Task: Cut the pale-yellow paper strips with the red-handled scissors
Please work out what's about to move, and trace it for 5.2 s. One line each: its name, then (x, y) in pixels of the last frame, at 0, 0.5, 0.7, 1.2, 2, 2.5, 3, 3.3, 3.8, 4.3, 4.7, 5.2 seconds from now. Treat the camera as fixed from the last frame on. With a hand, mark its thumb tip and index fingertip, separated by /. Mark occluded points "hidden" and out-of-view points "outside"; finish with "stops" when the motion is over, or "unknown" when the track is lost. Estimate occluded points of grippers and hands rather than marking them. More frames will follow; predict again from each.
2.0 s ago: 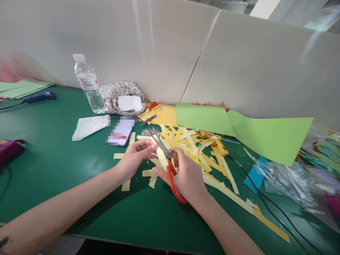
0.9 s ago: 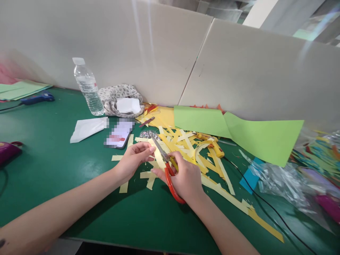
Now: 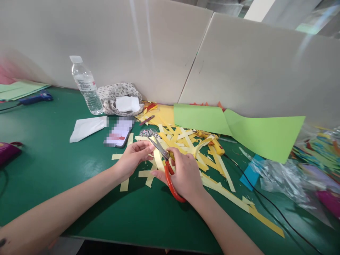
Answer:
red-handled scissors: (168, 164) (168, 165) (168, 166) (167, 166) (175, 159) (178, 158) (179, 158) (206, 148) (175, 158) (183, 152) (191, 152) (189, 157)
pale-yellow paper strip: (158, 157) (158, 157) (158, 157) (157, 157) (159, 160) (159, 159) (159, 158) (159, 166) (156, 163) (156, 169) stops
pale-yellow paper strip: hidden hidden hidden hidden hidden hidden hidden hidden hidden (175, 151) (174, 151) (170, 162)
left hand: (155, 146)/(154, 149) (155, 146)/(155, 149) (155, 146)/(155, 149) (155, 146)/(156, 149) (157, 149)/(155, 150) (156, 150)/(154, 151) (156, 148)/(153, 149) (158, 154)/(154, 148) (158, 153)/(154, 148) (162, 161)/(163, 161) (165, 164)/(169, 155) (163, 163)/(167, 150)
right hand: (154, 170)/(167, 152) (155, 168)/(166, 154) (155, 168)/(166, 155) (156, 169)/(166, 156) (162, 165)/(169, 154) (163, 168)/(167, 153) (164, 165)/(170, 150) (187, 145)/(194, 138) (171, 157)/(176, 148) (177, 152)/(181, 144) (175, 152)/(184, 142) (173, 165)/(173, 148)

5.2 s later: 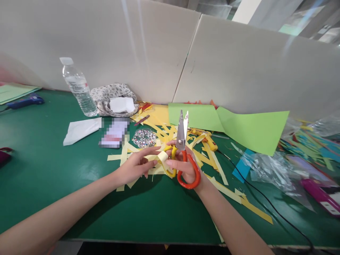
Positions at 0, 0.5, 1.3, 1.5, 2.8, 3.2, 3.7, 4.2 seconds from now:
red-handled scissors: (182, 153) (175, 154) (173, 154) (173, 153) (174, 153) (174, 153) (179, 150) (175, 153)
pale-yellow paper strip: (151, 166) (151, 165) (155, 156) (155, 156) (156, 153) (156, 152) (162, 150) (151, 152)
pale-yellow paper strip: (164, 159) (157, 154) (156, 156) (156, 156) (158, 152) (157, 151) (163, 148) (152, 152)
left hand: (158, 161)/(161, 148) (148, 145)/(150, 146) (158, 161)/(156, 148) (157, 157)/(157, 146) unknown
right hand: (167, 161)/(167, 145) (160, 164)/(164, 147) (156, 163)/(163, 148) (157, 160)/(165, 146) (158, 158)/(168, 144) (158, 159)/(167, 144) (163, 152)/(173, 141) (159, 159)/(168, 144)

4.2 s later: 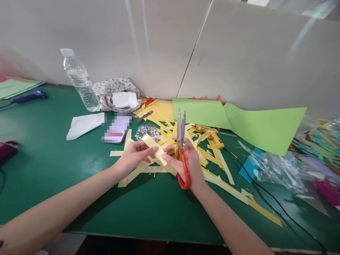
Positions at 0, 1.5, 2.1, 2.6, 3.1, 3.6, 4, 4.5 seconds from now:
left hand: (158, 148)/(156, 152) (162, 160)/(157, 151) (162, 159)/(157, 151) (163, 160)/(161, 153) (150, 138)/(149, 141) (146, 133)/(144, 137) (154, 143)/(154, 142) (160, 152)/(159, 152)
right hand: (163, 157)/(173, 141) (164, 154)/(172, 141) (163, 155)/(172, 142) (162, 155)/(171, 142) (160, 161)/(169, 145) (160, 161)/(168, 146) (162, 159)/(170, 144) (161, 160)/(169, 143)

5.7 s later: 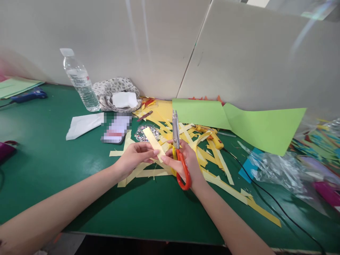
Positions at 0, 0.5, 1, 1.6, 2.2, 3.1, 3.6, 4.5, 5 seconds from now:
red-handled scissors: (178, 152) (170, 154) (168, 157) (168, 157) (170, 154) (168, 157) stops
pale-yellow paper strip: (155, 145) (146, 134) (147, 138) (149, 139) (147, 139) (141, 135) stops
pale-yellow paper strip: (155, 145) (146, 134) (148, 138) (149, 139) (148, 139) (142, 135) stops
left hand: (159, 151)/(157, 152) (152, 141)/(150, 143) (154, 144)/(151, 146) (154, 146)/(152, 148) (154, 145)/(151, 147) (147, 138)/(148, 140) stops

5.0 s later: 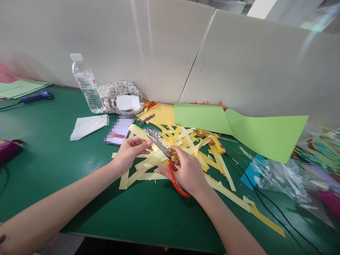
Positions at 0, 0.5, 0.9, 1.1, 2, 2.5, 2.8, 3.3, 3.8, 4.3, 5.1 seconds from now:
red-handled scissors: (170, 160) (170, 160) (170, 159) (170, 158) (170, 159) (170, 159) (170, 159) (170, 158) (170, 159) (170, 158) (182, 153)
pale-yellow paper strip: (144, 137) (144, 137) (144, 137) (145, 136) (147, 140) (148, 140) (147, 141) (147, 140) (148, 143) (148, 143) (152, 146)
pale-yellow paper strip: (145, 137) (145, 137) (145, 137) (145, 136) (148, 140) (148, 140) (148, 141) (148, 140) (149, 143) (149, 143) (153, 146)
left hand: (153, 142)/(150, 145) (152, 142)/(150, 145) (152, 142)/(150, 145) (151, 142)/(149, 145) (154, 146)/(152, 148) (154, 147)/(152, 148) (154, 147)/(152, 148) (154, 147)/(151, 149) (155, 149)/(155, 149) (155, 150)/(155, 149) (158, 152)/(156, 152)
right hand: (162, 166)/(168, 150) (160, 166)/(168, 152) (160, 166)/(168, 152) (160, 165)/(168, 151) (161, 166)/(168, 150) (161, 166)/(168, 150) (161, 166)/(168, 150) (161, 165)/(169, 150) (160, 166)/(169, 148) (160, 164)/(169, 148) (167, 155)/(173, 148)

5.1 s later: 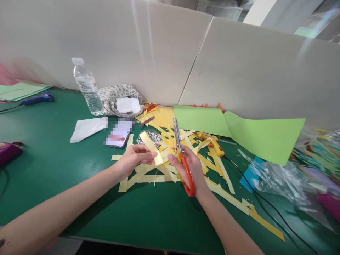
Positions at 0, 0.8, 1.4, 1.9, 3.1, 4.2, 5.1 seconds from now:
red-handled scissors: (181, 156) (176, 162) (175, 162) (189, 155) (197, 153) (198, 153) (188, 155)
pale-yellow paper strip: (151, 148) (157, 158) (157, 157) (161, 148) (173, 154) (171, 161) (158, 143)
pale-yellow paper strip: (152, 148) (158, 158) (157, 157) (161, 148) (174, 154) (171, 161) (158, 143)
left hand: (157, 155)/(155, 155) (151, 142)/(150, 143) (149, 140)/(149, 142) (148, 139)/(148, 139) (161, 161)/(158, 153) (163, 171)/(162, 172) (160, 155)/(156, 154)
right hand: (166, 158)/(172, 150) (161, 169)/(167, 155) (162, 172)/(167, 156) (172, 154)/(180, 145) (177, 151)/(184, 143) (179, 151)/(186, 142) (171, 157)/(183, 141)

